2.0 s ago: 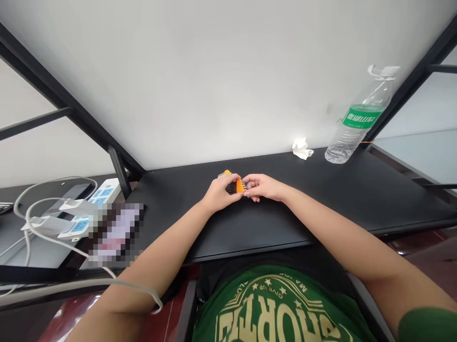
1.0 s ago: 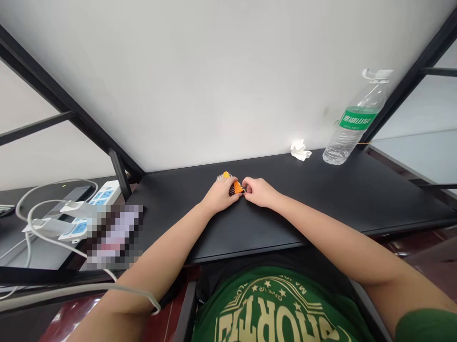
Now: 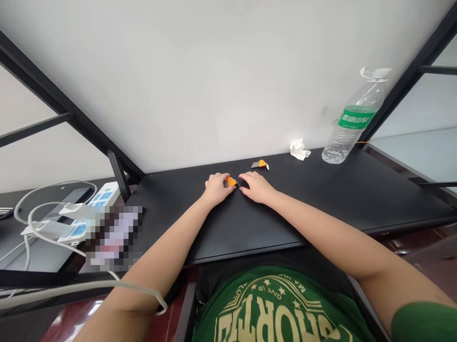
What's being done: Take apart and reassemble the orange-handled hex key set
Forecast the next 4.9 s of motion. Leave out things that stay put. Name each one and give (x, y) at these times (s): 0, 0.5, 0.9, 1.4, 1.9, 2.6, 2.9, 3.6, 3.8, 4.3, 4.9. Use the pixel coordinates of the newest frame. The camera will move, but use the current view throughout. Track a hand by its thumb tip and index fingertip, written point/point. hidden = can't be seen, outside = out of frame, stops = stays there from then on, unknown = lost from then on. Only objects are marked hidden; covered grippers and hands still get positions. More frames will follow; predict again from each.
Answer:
orange hex key holder: (231, 181) (236, 184) (236, 186) (234, 187) (229, 184) (229, 184) (229, 184) (237, 187) (240, 188) (238, 187) (229, 182)
left hand: (234, 186)/(231, 177) (241, 189)/(239, 183) (240, 192)/(238, 183) (239, 192)/(237, 186) (232, 191)/(230, 181) (232, 191)/(231, 181) (232, 191)/(231, 181) (239, 194)/(240, 178) (243, 195)/(244, 180) (241, 193)/(241, 181) (234, 188)/(232, 180)
right hand: (241, 188)/(238, 179) (244, 185)/(241, 186) (250, 183)/(244, 182) (250, 183)/(247, 184) (260, 181)/(261, 183) (254, 184)/(258, 186) (251, 184)/(250, 180) (246, 183)/(244, 178) (243, 185)/(243, 189) (244, 179)/(250, 185) (257, 171)/(259, 179)

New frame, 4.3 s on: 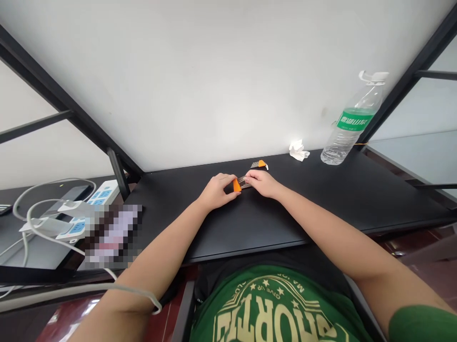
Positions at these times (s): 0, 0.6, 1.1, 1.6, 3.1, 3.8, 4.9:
orange hex key holder: (236, 186) (228, 182) (227, 182) (227, 183) (228, 184) (229, 184) (235, 186)
left hand: (239, 192)/(240, 181) (232, 188)/(230, 179) (231, 188)/(228, 181) (230, 189)/(228, 181) (229, 190)/(229, 178) (232, 191)/(230, 179) (238, 192)/(238, 181)
right hand: (243, 178)/(248, 184) (255, 171)/(257, 179) (260, 176)/(264, 181) (259, 178)/(256, 182) (257, 187)/(257, 187) (255, 185)/(255, 188) (239, 186)/(241, 186)

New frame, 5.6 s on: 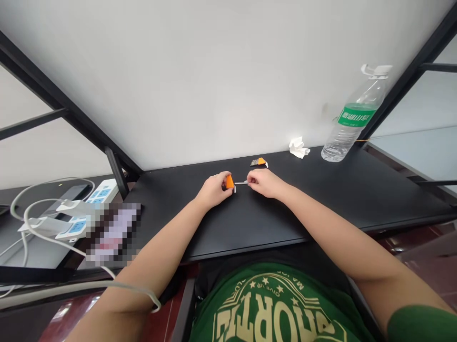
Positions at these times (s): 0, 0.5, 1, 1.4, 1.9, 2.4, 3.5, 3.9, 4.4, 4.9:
silver hex key: hidden hidden hidden hidden hidden hidden (250, 180) (250, 179) (239, 183) (240, 182)
right hand: (251, 183)/(250, 185) (249, 180)/(248, 185) (249, 181)/(248, 186) (248, 181)/(248, 185) (244, 184)/(243, 188) (240, 190)/(239, 191) (256, 181)/(257, 186) (258, 180)/(258, 183) (249, 183)/(247, 187) (247, 182)/(243, 187)

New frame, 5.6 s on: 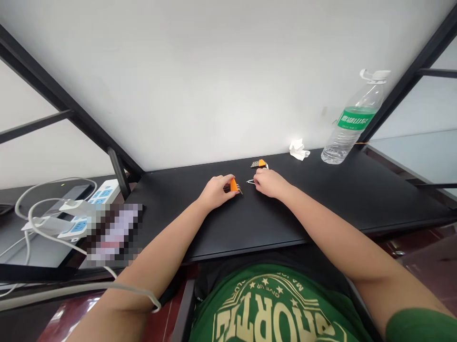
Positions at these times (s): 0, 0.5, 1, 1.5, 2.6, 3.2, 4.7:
silver hex key: (251, 181) (241, 184) hidden hidden hidden hidden hidden
thin silver hex key: hidden hidden hidden hidden (253, 181) (243, 181) hidden
right hand: (258, 184)/(258, 187) (249, 185)/(246, 188) (249, 184)/(246, 189) (254, 181)/(251, 181) (259, 182)/(260, 185) (251, 184)/(249, 186) (247, 187)/(240, 188)

